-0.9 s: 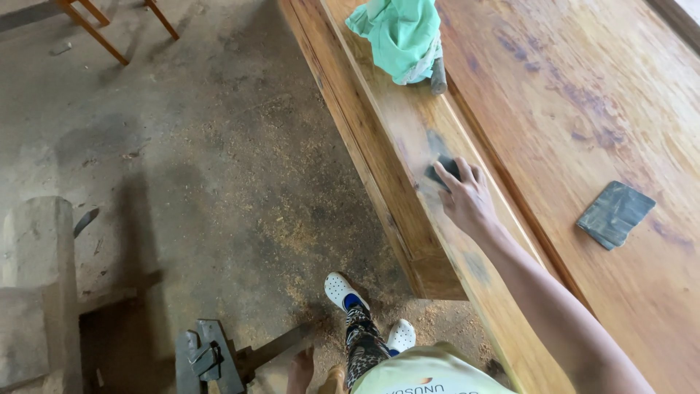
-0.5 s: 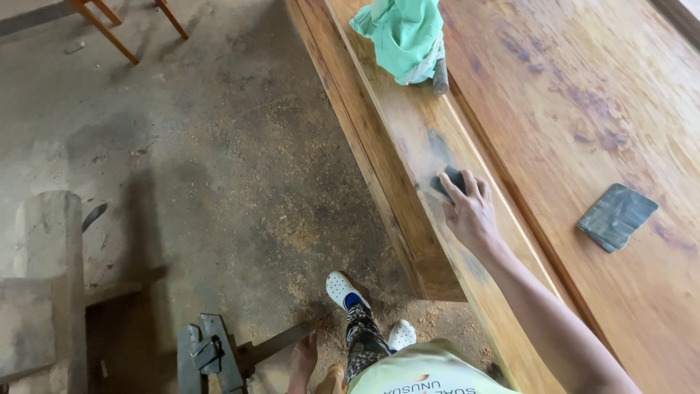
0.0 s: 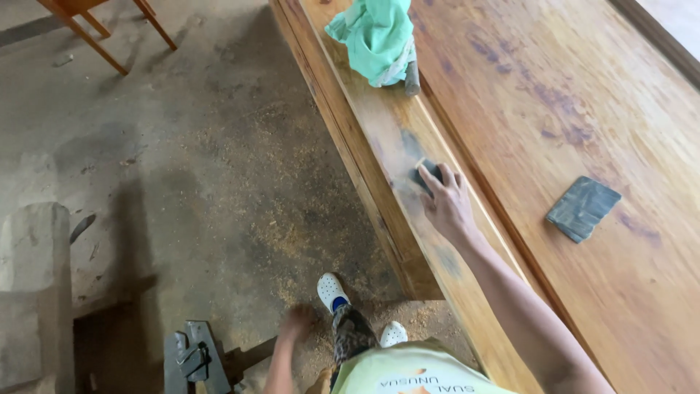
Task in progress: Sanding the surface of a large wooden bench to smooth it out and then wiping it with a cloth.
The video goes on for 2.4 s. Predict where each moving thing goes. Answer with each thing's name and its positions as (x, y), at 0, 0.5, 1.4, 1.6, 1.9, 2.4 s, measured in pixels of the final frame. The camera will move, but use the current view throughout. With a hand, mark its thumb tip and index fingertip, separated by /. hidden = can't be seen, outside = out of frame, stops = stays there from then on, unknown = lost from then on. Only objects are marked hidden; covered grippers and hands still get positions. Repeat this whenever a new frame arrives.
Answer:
small sanding block: (428, 173) (443, 190) (366, 164) (331, 174) (332, 197) (359, 190)
mint green cloth: (375, 38) (373, 22) outside (244, 42) (303, 154) (292, 135)
left hand: (320, 306)/(312, 299) (386, 75)/(363, 17) (266, 9)/outside (261, 86)/(237, 64) (292, 140)/(283, 129) (278, 149)/(272, 137)
right hand: (422, 195)/(420, 168) (432, 204)/(446, 179) (385, 163)/(374, 169) (346, 164)/(338, 175) (337, 180)/(332, 195) (352, 190)/(355, 192)

